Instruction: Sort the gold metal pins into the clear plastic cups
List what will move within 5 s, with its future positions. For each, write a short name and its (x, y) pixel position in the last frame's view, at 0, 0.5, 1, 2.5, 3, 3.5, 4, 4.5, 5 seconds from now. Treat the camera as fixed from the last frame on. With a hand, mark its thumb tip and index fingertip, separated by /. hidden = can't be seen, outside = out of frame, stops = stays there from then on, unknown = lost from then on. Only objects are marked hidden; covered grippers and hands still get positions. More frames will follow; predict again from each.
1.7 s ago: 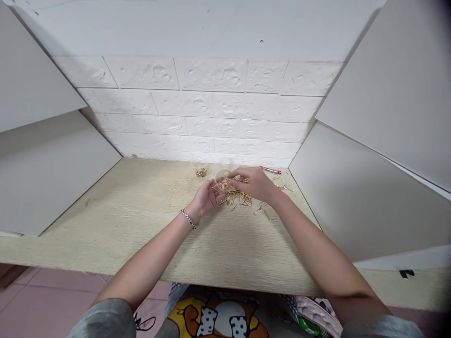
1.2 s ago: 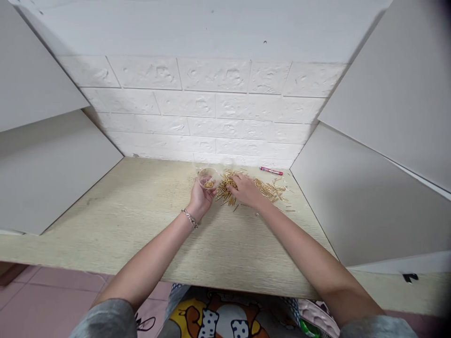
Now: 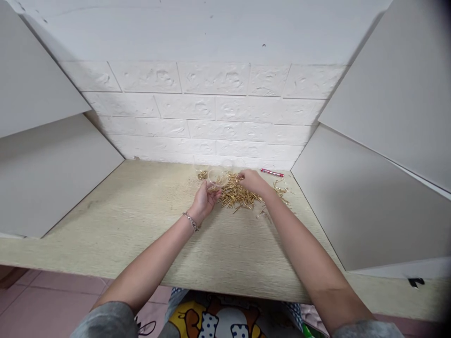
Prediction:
clear plastic cup: (217, 180) (227, 184) (226, 188) (229, 195) (227, 194) (220, 186) stops
small bunch of gold pins: (239, 177) (239, 174) (229, 184) hidden hidden hidden hidden hidden hidden
small bunch of gold pins: hidden hidden hidden hidden hidden hidden (245, 184) (248, 180) (248, 173)
left hand: (209, 181)/(216, 182) (221, 185)/(227, 184) (223, 184)/(230, 185) (223, 186)/(230, 194) (221, 183)/(228, 192) (208, 177)/(216, 181) (208, 177)/(214, 180) (210, 180)/(218, 183) (212, 181)/(218, 184)
right hand: (242, 183)/(237, 182) (238, 180)/(233, 180) (231, 187)/(223, 189) (242, 200)/(231, 208) (238, 199)/(225, 206) (242, 193)/(241, 171) (247, 193)/(241, 186) (252, 186)/(245, 184) (250, 179)/(243, 177)

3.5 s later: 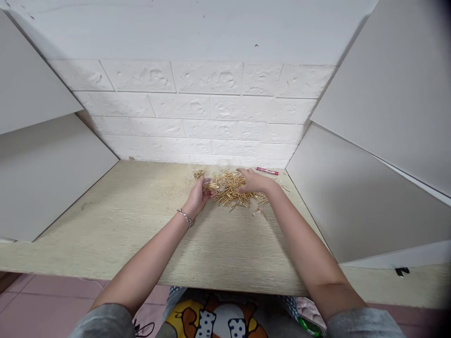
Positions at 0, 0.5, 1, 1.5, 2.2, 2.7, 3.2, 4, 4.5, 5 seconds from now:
small bunch of gold pins: hidden (241, 183) (243, 179) (243, 172) (222, 179) hidden hidden hidden hidden hidden
left hand: (204, 177)/(212, 180) (204, 176)/(210, 179) (207, 179)/(215, 182) (208, 180)/(214, 183) (210, 182)/(215, 184) (212, 182)/(217, 184) (211, 181)/(217, 184) (204, 177)/(212, 180) stops
right hand: (238, 191)/(237, 170) (243, 191)/(237, 185) (248, 185)/(241, 183) (245, 177)/(239, 175) (227, 180)/(217, 177) (228, 186)/(221, 192) unknown

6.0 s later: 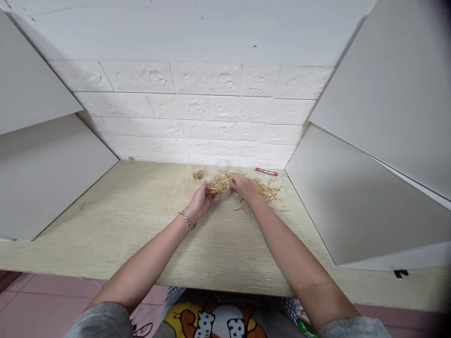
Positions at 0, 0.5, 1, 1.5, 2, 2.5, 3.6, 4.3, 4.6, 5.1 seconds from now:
clear plastic cup: (216, 186) (221, 186) (222, 187) (222, 187) (222, 187) (220, 186) (220, 186) (220, 185) (224, 191) (216, 187)
handful of gold pins: (234, 185) (237, 169) (234, 171) (233, 171) (231, 173) (229, 176) (224, 178) hidden hidden hidden
left hand: (207, 183)/(216, 185) (213, 185)/(220, 186) (216, 185)/(223, 185) (215, 185)/(224, 185) (215, 185)/(222, 184) (212, 184)/(220, 184) (211, 184)/(220, 184) (211, 183)/(220, 184) (219, 186)/(224, 189) (208, 184)/(217, 183)
right hand: (231, 181)/(233, 184) (234, 162)/(240, 173) (237, 157)/(236, 167) (235, 160)/(235, 169) (234, 167)/(234, 172) (231, 168)/(230, 178) (227, 169)/(220, 171) (231, 163)/(224, 160) (227, 163)/(222, 163) (219, 180)/(220, 186)

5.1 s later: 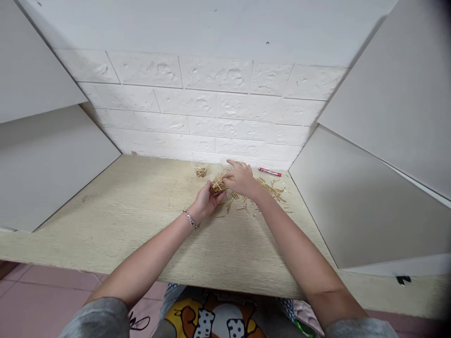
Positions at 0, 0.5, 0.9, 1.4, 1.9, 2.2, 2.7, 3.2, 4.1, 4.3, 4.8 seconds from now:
right hand: (224, 178)/(224, 184) (220, 189)/(217, 186) (226, 184)/(220, 186) (224, 181)/(222, 185) (230, 183)/(222, 188) (226, 184)/(216, 185) (226, 180)/(224, 189) (276, 181)/(273, 178) (288, 191)/(285, 192) (288, 191)/(285, 194) (295, 191)/(294, 183)

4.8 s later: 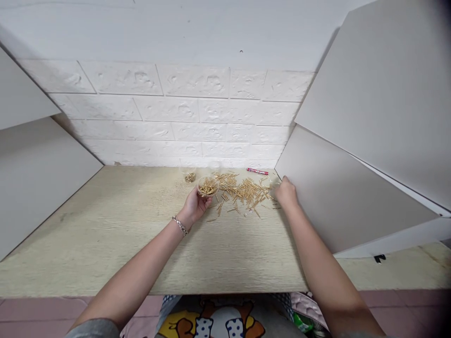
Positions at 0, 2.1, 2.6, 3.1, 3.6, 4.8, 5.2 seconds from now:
right hand: (282, 188)/(281, 180) (269, 192)/(269, 195) (264, 188)/(262, 191) (260, 189)/(256, 191) (266, 188)/(256, 189) (232, 192)/(236, 185) (235, 188)/(237, 188)

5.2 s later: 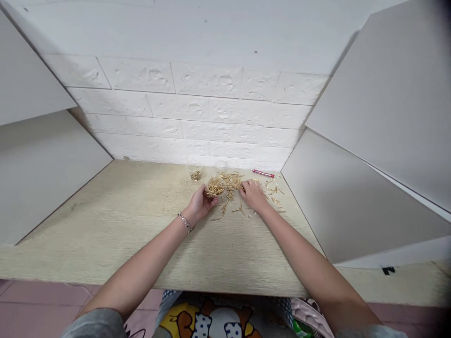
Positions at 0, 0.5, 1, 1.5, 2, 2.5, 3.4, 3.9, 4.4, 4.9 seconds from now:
handful of gold pins: (244, 189) (243, 186) (246, 181) (236, 166) (222, 170) (223, 173) (222, 176) (221, 176) (219, 179) hidden
right hand: (240, 189)/(241, 189) (237, 186)/(242, 187) (243, 177)/(246, 184) (235, 156)/(237, 170) (224, 158)/(223, 170) (223, 164)/(226, 175) (223, 168)/(222, 174) (222, 167)/(219, 174) (223, 166)/(219, 170) (208, 176)/(199, 160)

